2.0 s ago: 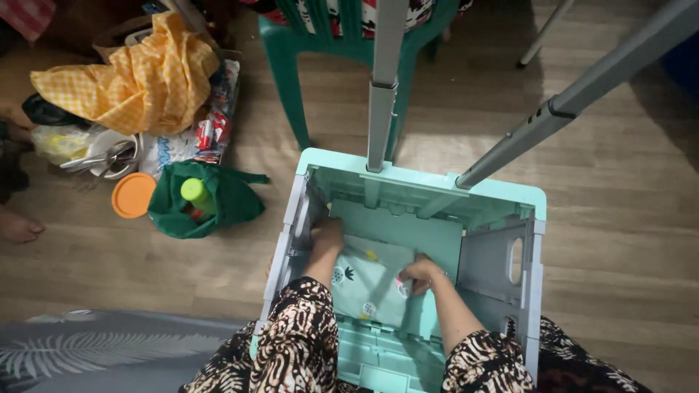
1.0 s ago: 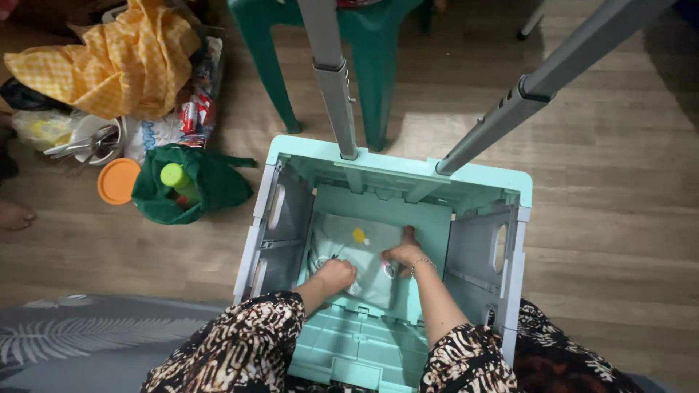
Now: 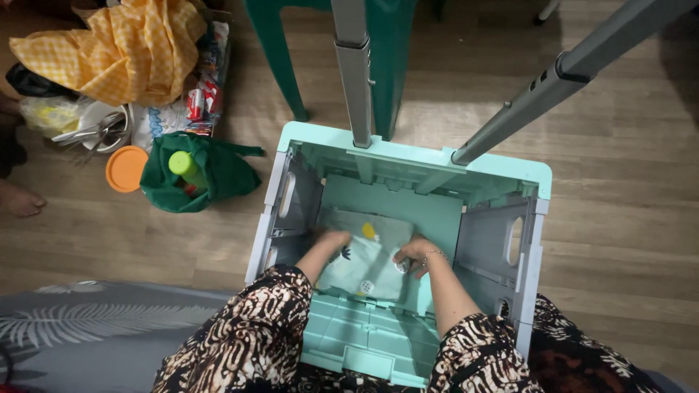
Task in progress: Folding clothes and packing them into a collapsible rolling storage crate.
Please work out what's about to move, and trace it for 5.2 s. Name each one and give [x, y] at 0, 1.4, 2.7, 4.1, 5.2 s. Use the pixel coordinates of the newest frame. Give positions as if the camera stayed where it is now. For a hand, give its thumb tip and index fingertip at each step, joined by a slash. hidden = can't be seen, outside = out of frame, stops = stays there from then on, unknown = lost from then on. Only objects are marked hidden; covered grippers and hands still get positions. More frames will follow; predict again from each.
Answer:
mint green pineapple-print garment: [366, 257] outside outside outside outside
left hand: [352, 237]/[340, 235] outside outside outside outside
right hand: [392, 261]/[400, 258] outside outside outside outside

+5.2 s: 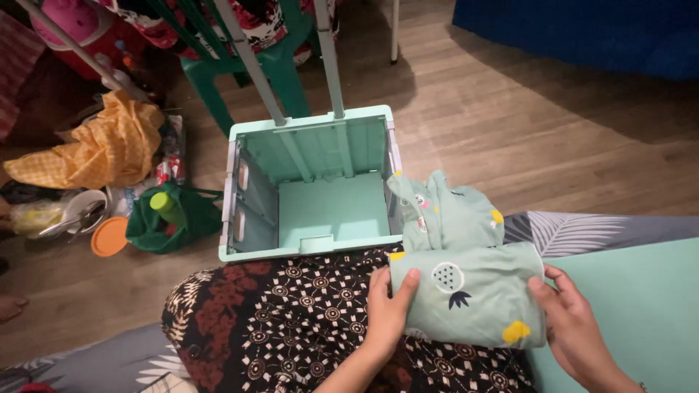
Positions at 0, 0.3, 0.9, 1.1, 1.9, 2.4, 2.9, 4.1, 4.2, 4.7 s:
mint green pineapple-print garment: [464, 267] [469, 268] [461, 269] [461, 267] [472, 257] [500, 303] [474, 314] [469, 291] stops
left hand: [411, 272]/[406, 268] [415, 274]/[416, 261] [403, 253]/[400, 264] [401, 259]/[400, 257] [424, 223]/[435, 209] [453, 366]/[459, 277] [452, 364]/[463, 345] [414, 348]/[388, 324] [418, 353]/[404, 343] [418, 343]/[413, 337]
right hand: [537, 282]/[529, 270] [517, 300]/[539, 268] [524, 285]/[535, 267] [518, 287]/[545, 258] [477, 324]/[436, 287] outside/[460, 353] [510, 383]/[477, 342] [563, 310]/[572, 293] [562, 338]/[567, 333] [538, 331]/[544, 323]

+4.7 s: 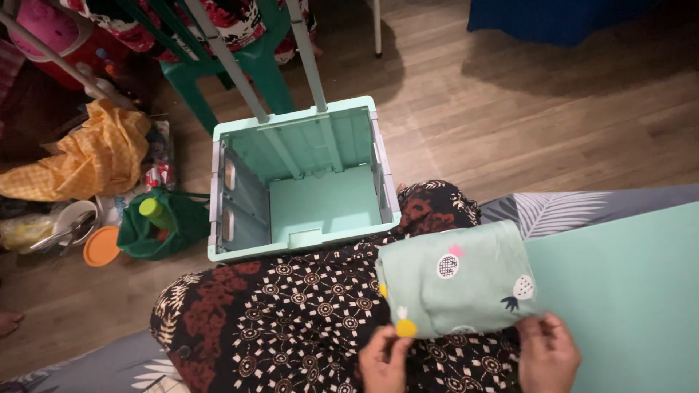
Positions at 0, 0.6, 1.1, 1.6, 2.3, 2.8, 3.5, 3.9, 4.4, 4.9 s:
mint green pineapple-print garment: [457, 281] [448, 285] [455, 298] [464, 302] [463, 303] [487, 261] [460, 252] stops
left hand: [409, 340]/[403, 333] [381, 327]/[378, 319] [379, 336]/[375, 311] [419, 295]/[413, 284] [409, 293]/[405, 269] [405, 290]/[408, 277] [395, 267]/[392, 253] [405, 261]/[402, 250] [406, 252]/[394, 254] [398, 274]/[403, 257]
right hand: [526, 318]/[531, 310] [516, 336]/[519, 331] [524, 339]/[526, 322] [518, 308]/[513, 285] [504, 296]/[491, 265] [537, 286]/[545, 254] [474, 311]/[503, 266] [459, 279]/[445, 250] [444, 271]/[441, 252] [420, 298]/[404, 253]

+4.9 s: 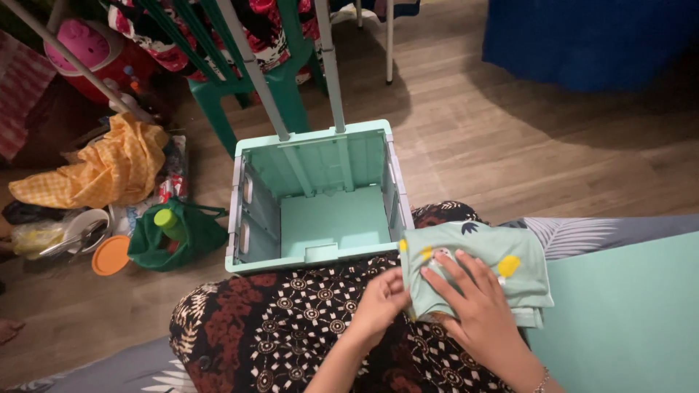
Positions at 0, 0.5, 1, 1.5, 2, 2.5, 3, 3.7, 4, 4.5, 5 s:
mint green pineapple-print garment: [476, 273] [475, 272] [474, 278] [470, 273] [476, 283] [473, 287] [475, 285] [475, 282] [472, 282] [517, 323] [480, 316]
left hand: [413, 293]/[418, 277] [421, 310]/[423, 287] [410, 312]/[402, 252] [411, 285]/[424, 279] [400, 267]/[400, 247] [410, 255]/[413, 248] [405, 272]/[406, 259] [407, 292]/[399, 266] [404, 304]/[425, 277] [442, 325]/[437, 290] [398, 279]/[409, 281]
right hand: [437, 317]/[424, 271] [443, 311]/[429, 265] [420, 333]/[419, 276] [438, 304]/[403, 268] [473, 332]/[433, 294] [472, 334]/[429, 295] [462, 334]/[446, 294] [495, 331]/[463, 296] [512, 330]/[499, 288] [585, 320]/[597, 291] [549, 273]/[535, 257]

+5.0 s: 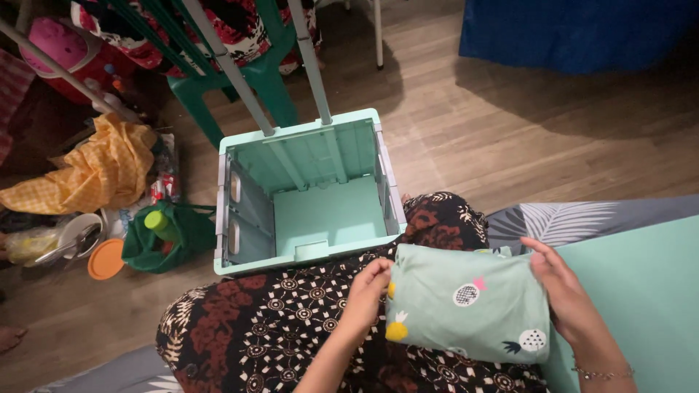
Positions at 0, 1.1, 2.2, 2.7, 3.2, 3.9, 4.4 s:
mint green pineapple-print garment: [467, 303] [466, 281] [468, 278] [463, 291] [459, 286] [451, 287] [460, 267]
left hand: [385, 271]/[396, 272] [390, 270]/[394, 248] [385, 263]/[387, 251] [374, 299]/[382, 300] [409, 337]/[405, 338] [402, 331]/[376, 305] [441, 298]/[429, 256]
right hand: [535, 258]/[522, 242] [439, 328]/[446, 306] [395, 333]/[422, 287] [389, 269]/[381, 258] [379, 256]/[383, 255] [429, 243]/[425, 212] [429, 313]/[441, 255]

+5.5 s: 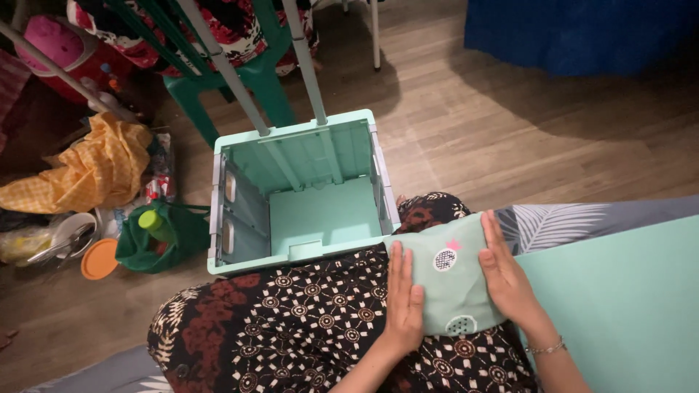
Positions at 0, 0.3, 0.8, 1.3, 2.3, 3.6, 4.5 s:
mint green pineapple-print garment: [450, 277] [448, 281] [457, 282] [485, 307] [457, 306] [460, 304] [467, 296]
left hand: [417, 287]/[406, 251] [370, 269]/[370, 253] [416, 293]/[394, 261] [430, 317]/[416, 288] [388, 272]/[402, 274] [385, 283]/[405, 286] [403, 279]/[396, 264]
right hand: [484, 251]/[488, 216] [516, 258]/[512, 243] [514, 275]/[502, 258] [533, 311]/[541, 282] [515, 254]/[506, 254] [529, 262]/[505, 273] [527, 266]/[516, 254]

